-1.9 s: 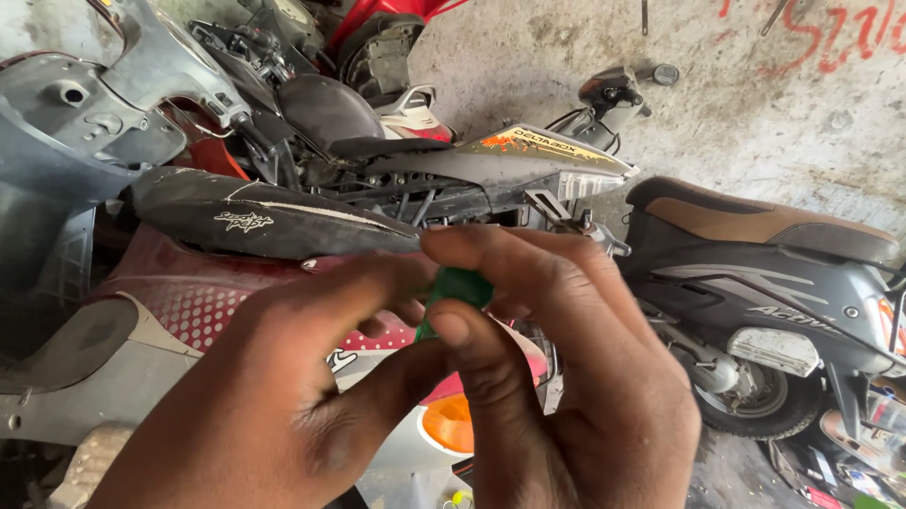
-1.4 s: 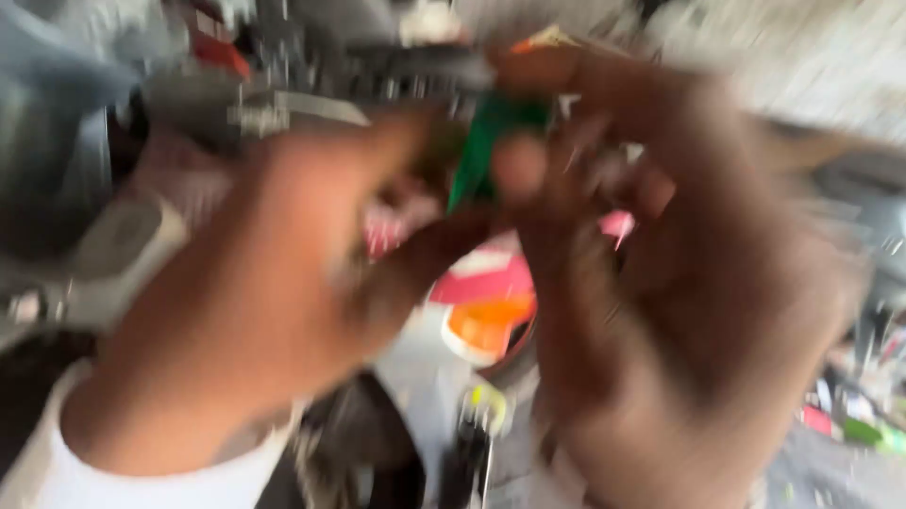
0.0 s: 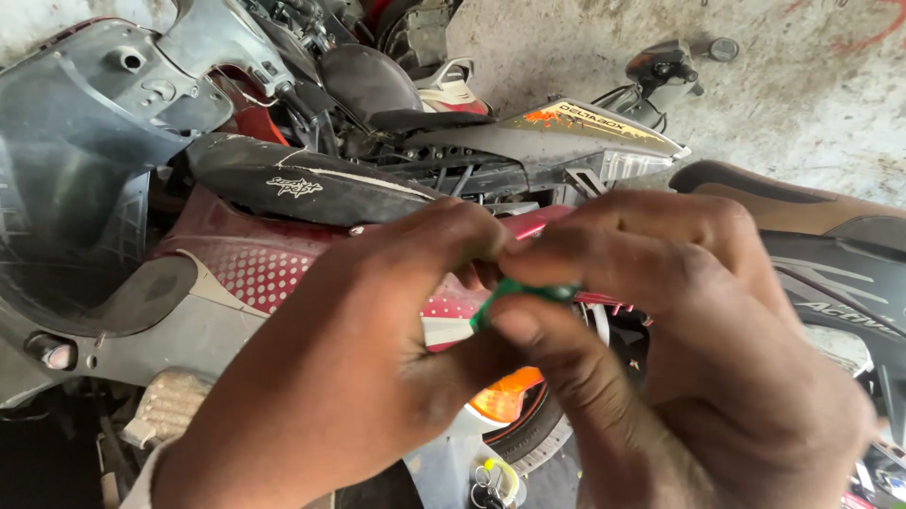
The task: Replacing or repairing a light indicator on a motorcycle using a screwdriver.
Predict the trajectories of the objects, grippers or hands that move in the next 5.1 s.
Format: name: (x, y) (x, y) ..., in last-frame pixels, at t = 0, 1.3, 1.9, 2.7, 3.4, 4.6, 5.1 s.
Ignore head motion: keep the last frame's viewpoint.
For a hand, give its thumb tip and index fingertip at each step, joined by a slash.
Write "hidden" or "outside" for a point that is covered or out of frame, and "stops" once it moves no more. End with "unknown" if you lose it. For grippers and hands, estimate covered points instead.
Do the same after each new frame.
green-handled screwdriver: (510, 296) (557, 288) (513, 278) (544, 274) (560, 278) (533, 272) (533, 263)
left hand: (532, 345)/(530, 258) (527, 366)/(534, 285) (527, 342)/(494, 266) (543, 340)/(534, 266) (510, 338)/(507, 282) (488, 335)/(506, 291) (503, 317)/(534, 220)
right hand: (508, 309)/(535, 237) (511, 308)/(552, 220) (518, 311)/(554, 205) (532, 290)/(565, 216) (527, 292)/(591, 224) (516, 298)/(559, 219) (533, 287)/(565, 204)

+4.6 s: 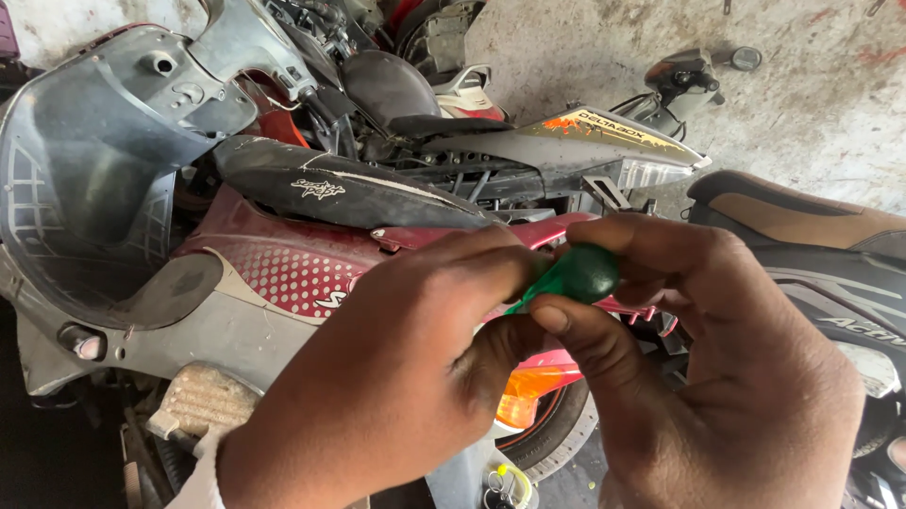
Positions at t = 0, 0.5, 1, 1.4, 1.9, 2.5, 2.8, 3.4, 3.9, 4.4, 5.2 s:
green-handled screwdriver: (561, 280) (563, 271) (542, 277) (554, 286) (572, 292) (552, 313) (558, 304) (558, 309) (559, 308) (551, 305) (560, 314)
left hand: (515, 340)/(534, 298) (533, 323)/(565, 231) (572, 349)/(543, 268) (563, 352)/(552, 288) (546, 357)/(549, 278) (545, 379)/(558, 289) (529, 372)/(540, 291) (562, 368)/(546, 290) (558, 367)/(543, 245) (564, 359)/(558, 263) (577, 380)/(561, 277)
right hand: (545, 305)/(587, 230) (562, 295)/(594, 215) (559, 286)/(603, 225) (537, 296)/(601, 242) (535, 304)/(585, 244) (550, 324)/(586, 266) (552, 323)/(607, 264) (570, 329)/(633, 273) (561, 332)/(630, 274) (571, 321)/(616, 251) (591, 318)/(623, 259)

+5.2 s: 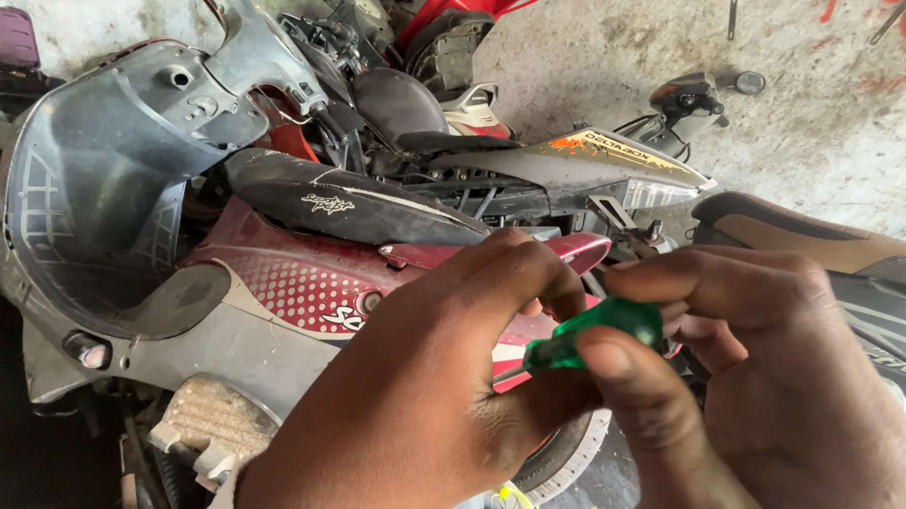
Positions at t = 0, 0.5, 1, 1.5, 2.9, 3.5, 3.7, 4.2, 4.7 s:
green-handled screwdriver: (578, 334) (575, 331) (573, 323) (603, 316) (589, 309) (585, 311) (599, 317) (601, 323) (574, 317)
left hand: (594, 401)/(578, 297) (583, 393)/(585, 308) (584, 378)/(571, 294) (562, 374)/(572, 292) (546, 369)/(578, 286) (574, 376)/(564, 313) (552, 379)/(556, 304) (566, 384)/(568, 294) (553, 382)/(562, 313)
right hand: (611, 339)/(643, 281) (622, 342)/(639, 283) (611, 330)/(606, 251) (578, 341)/(662, 254) (574, 329)/(616, 249) (585, 340)/(615, 248) (578, 343)/(644, 275) (566, 337)/(655, 265) (563, 333)/(613, 262)

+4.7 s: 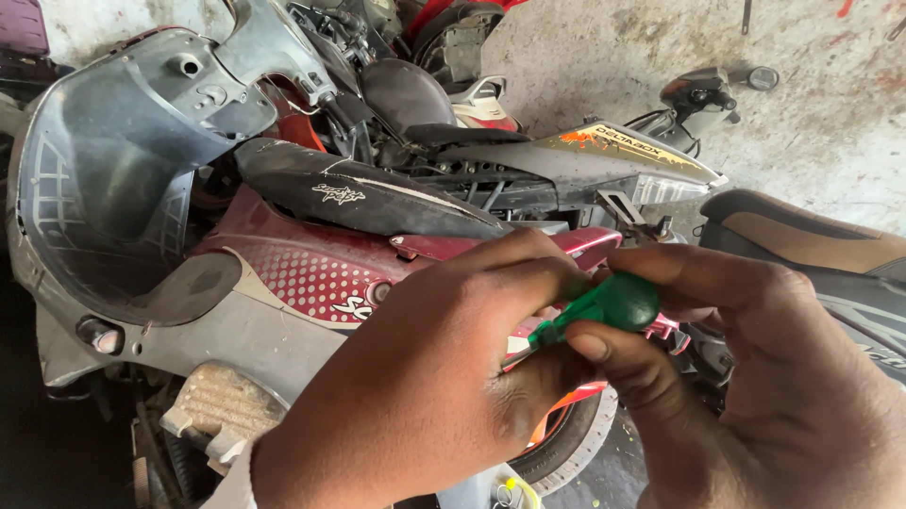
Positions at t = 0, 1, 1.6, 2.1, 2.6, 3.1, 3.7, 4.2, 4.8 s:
green-handled screwdriver: (592, 310) (613, 309) (600, 311) (596, 302) (615, 312) (612, 306) (604, 311) (603, 307) (612, 309)
left hand: (569, 374)/(580, 306) (601, 369)/(592, 287) (622, 365)/(606, 291) (607, 357)/(608, 270) (604, 371)/(596, 299) (611, 360)/(600, 289) (632, 370)/(608, 283) (628, 368)/(615, 280) (613, 364)/(598, 293)
right hand: (581, 326)/(633, 255) (612, 320)/(665, 259) (634, 321)/(677, 265) (622, 321)/(693, 283) (604, 325)/(668, 236) (629, 310)/(682, 249) (629, 311)/(679, 259) (657, 318)/(683, 250) (597, 333)/(662, 253)

